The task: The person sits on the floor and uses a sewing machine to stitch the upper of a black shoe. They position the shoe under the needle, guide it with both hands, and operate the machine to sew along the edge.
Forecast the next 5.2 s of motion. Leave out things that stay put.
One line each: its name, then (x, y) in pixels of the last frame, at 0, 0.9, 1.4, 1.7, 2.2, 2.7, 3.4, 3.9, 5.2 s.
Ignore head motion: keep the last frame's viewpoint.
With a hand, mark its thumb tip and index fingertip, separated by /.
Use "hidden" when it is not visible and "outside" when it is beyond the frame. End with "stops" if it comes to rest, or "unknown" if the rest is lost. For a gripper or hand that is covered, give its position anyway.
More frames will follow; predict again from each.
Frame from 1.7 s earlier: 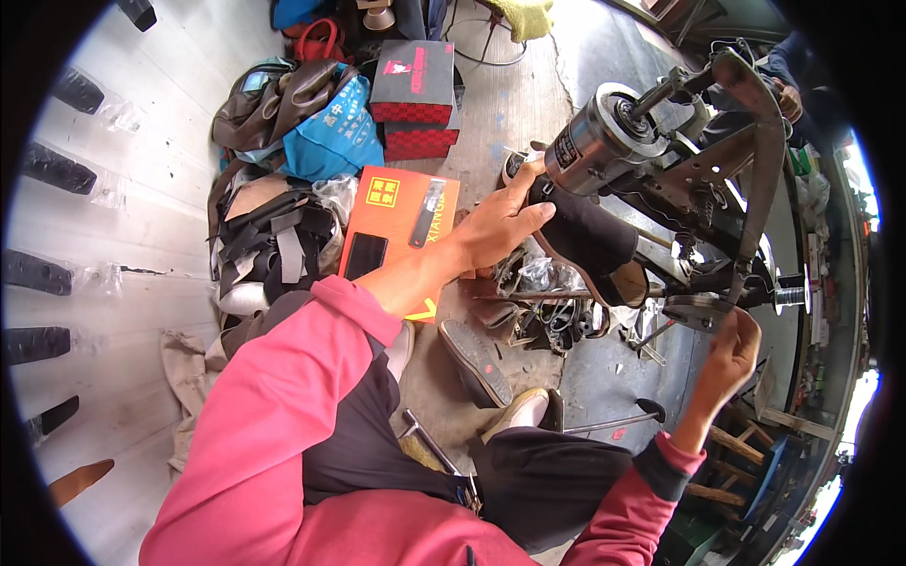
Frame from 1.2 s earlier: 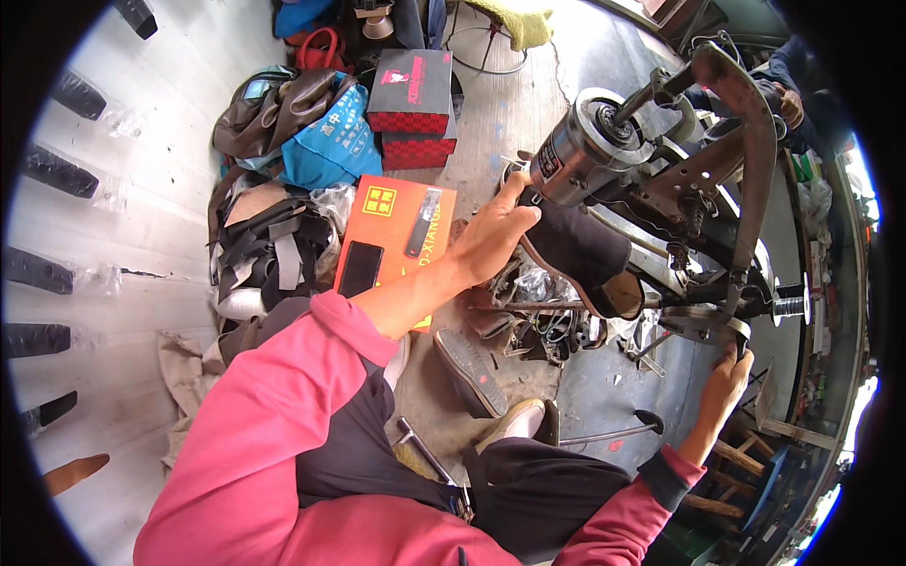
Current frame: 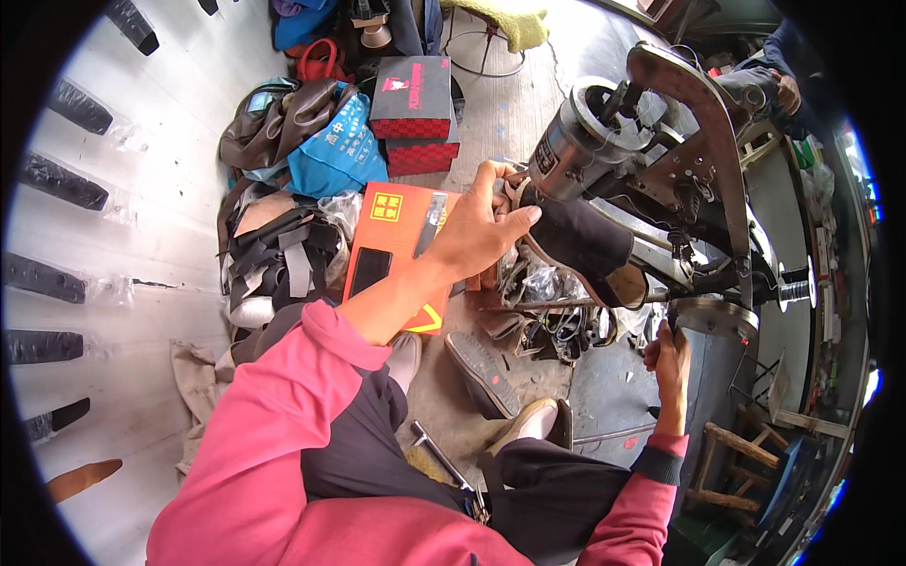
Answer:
left hand: (535, 212)/(512, 173) (528, 209)/(531, 180) (531, 218)/(538, 183) (536, 217)/(540, 185) (534, 213)/(532, 186) (526, 197)/(538, 188) (532, 204)/(541, 182) (529, 205)/(544, 189) (529, 205)/(549, 192)
right hand: (665, 318)/(658, 334) (739, 329)/(723, 340) (727, 328)/(711, 338) (685, 328)/(677, 337) (696, 330)/(689, 337) (716, 335)/(710, 344) (677, 316)/(668, 325) (702, 334)/(698, 340) (591, 255)/(593, 236)

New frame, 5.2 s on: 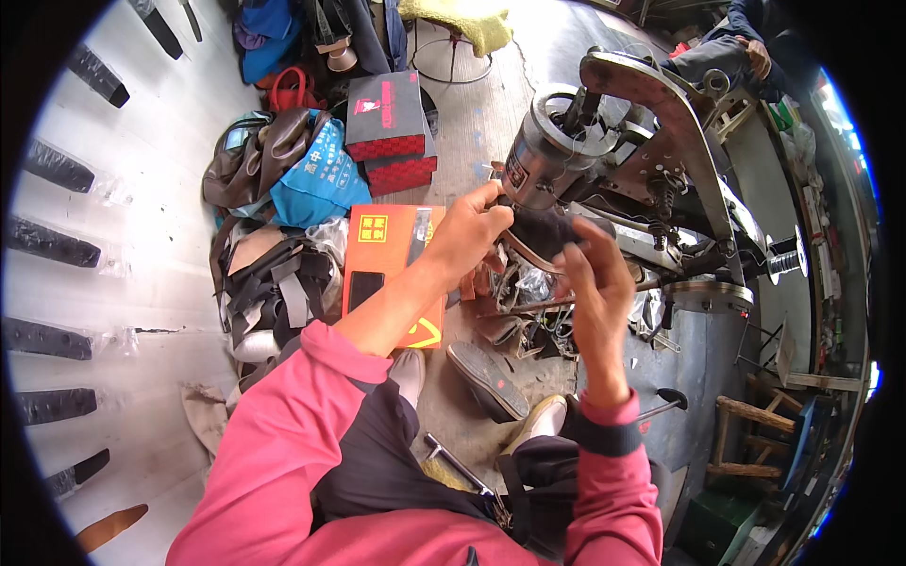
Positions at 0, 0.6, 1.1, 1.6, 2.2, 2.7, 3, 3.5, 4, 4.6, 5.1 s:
black shoe: (549, 238) (565, 247) (566, 249) (567, 252) (566, 252) (570, 252) (570, 250) (568, 248) stops
left hand: (509, 213)/(528, 197) (504, 217)/(522, 194) (518, 226)/(521, 205) (523, 225)/(524, 208) (538, 248)/(479, 158) (535, 252)/(500, 201) (543, 253)/(505, 209) (533, 252)/(496, 194) (526, 249)/(509, 207) (520, 252)/(507, 201) (519, 250)/(505, 210)
right hand: (576, 255)/(575, 235) (655, 305)/(653, 312) (723, 317)/(721, 317) (727, 306)/(724, 303) (656, 308)/(658, 306) (684, 302)/(683, 300) (726, 313)/(723, 314) (734, 305)/(729, 311) (706, 301)/(701, 303) (711, 303)/(706, 302) (671, 306)/(667, 308)

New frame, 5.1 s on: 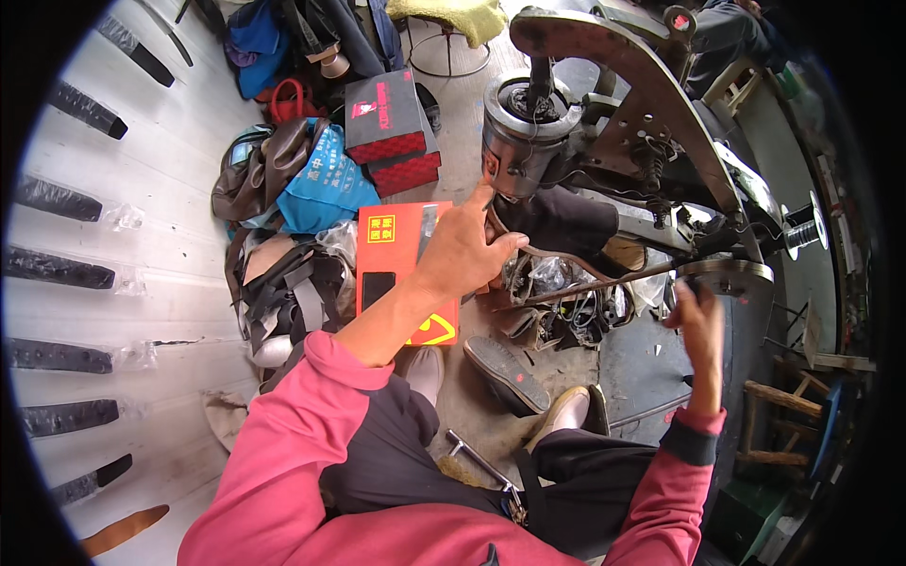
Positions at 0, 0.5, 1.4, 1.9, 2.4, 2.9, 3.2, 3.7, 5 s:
black shoe: (569, 229) (565, 228) (563, 234) (570, 230) (572, 240) (572, 243) (574, 243) (577, 248) (564, 245)
left hand: (519, 240)/(502, 199) (518, 237)/(504, 186) (518, 206)/(519, 191) (544, 239)/(521, 175) (545, 240)/(519, 195) (543, 238)/(518, 208) (548, 208)/(525, 196) (546, 231)/(515, 198) (484, 168)/(483, 158)
right hand: (689, 289)/(685, 291) (676, 292)/(674, 301) (673, 288)/(670, 298) (689, 284)/(686, 289) (701, 296)/(699, 301) (746, 296)/(744, 298) (675, 292)/(674, 301) (751, 285)/(746, 290) (670, 287)/(669, 297)

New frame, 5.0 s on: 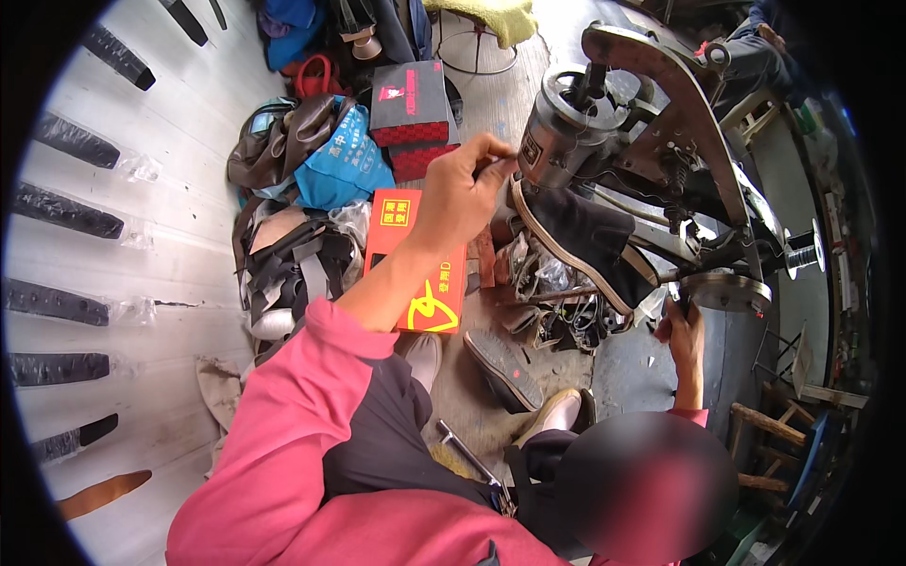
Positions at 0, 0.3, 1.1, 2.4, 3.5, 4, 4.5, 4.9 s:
left hand: (514, 160)/(514, 151) (540, 219)/(509, 176) (565, 207)/(538, 201) (517, 198)/(516, 195) (554, 226)/(523, 146) (553, 220)/(513, 158) (552, 231)/(525, 181) (549, 232)/(525, 173)
right hand: (671, 299)/(670, 308) (678, 296)/(675, 304) (736, 297)/(728, 304) (677, 294)/(675, 300) (750, 307)/(747, 315) (693, 292)/(692, 298) (691, 304)/(690, 313) (751, 309)/(747, 312)

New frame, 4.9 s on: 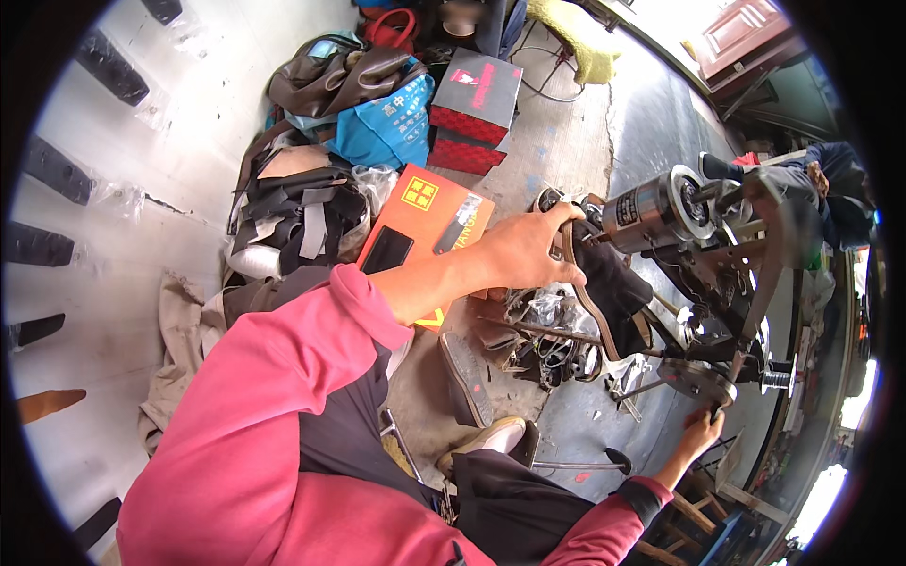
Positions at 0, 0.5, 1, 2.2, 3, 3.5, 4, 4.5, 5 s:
left hand: (580, 278)/(578, 215) (584, 278)/(581, 215) (589, 283)/(579, 223) (581, 281)/(580, 214) (570, 252)/(577, 213) (567, 273)/(569, 206) (584, 247)/(581, 232) (592, 270)/(586, 234) (596, 196)/(604, 196)
right hand: (709, 401)/(704, 403) (653, 371)/(648, 380) (710, 402)/(708, 402) (710, 402)/(707, 402) (699, 387)/(693, 389) (651, 374)/(647, 377) (664, 390)/(661, 393) (691, 384)/(684, 387) (644, 374)/(639, 384)

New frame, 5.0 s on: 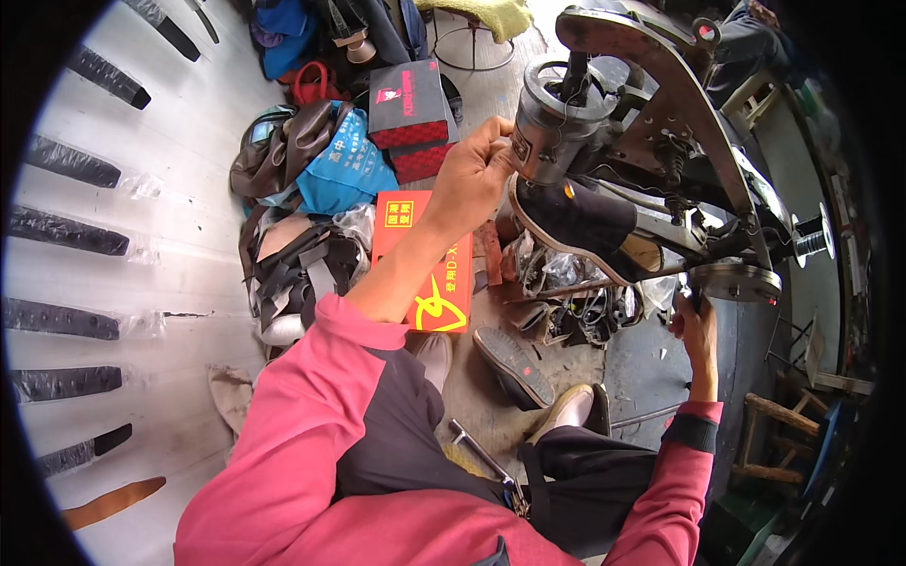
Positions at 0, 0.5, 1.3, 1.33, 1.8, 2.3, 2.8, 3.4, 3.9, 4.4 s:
black shoe: (583, 224) (585, 224) (586, 239) (587, 239) (585, 238) (583, 242) (580, 231) (588, 234) (578, 237) (574, 220)
left hand: (519, 144)/(528, 139) (552, 229)/(525, 153) (555, 217)/(536, 176) (552, 219)/(535, 172) (548, 217)/(544, 175) (554, 207)/(539, 195) (540, 230)/(491, 151) (555, 224)/(537, 182) (516, 159)/(546, 180) (530, 217)/(533, 161)
right hand: (684, 296)/(683, 308) (743, 288)/(737, 291) (761, 299)/(756, 301) (761, 302)/(757, 304) (754, 293)/(749, 298) (736, 288)/(732, 298) (683, 295)/(682, 304) (685, 291)/(683, 301) (687, 292)/(686, 301) (770, 289)/(763, 294)

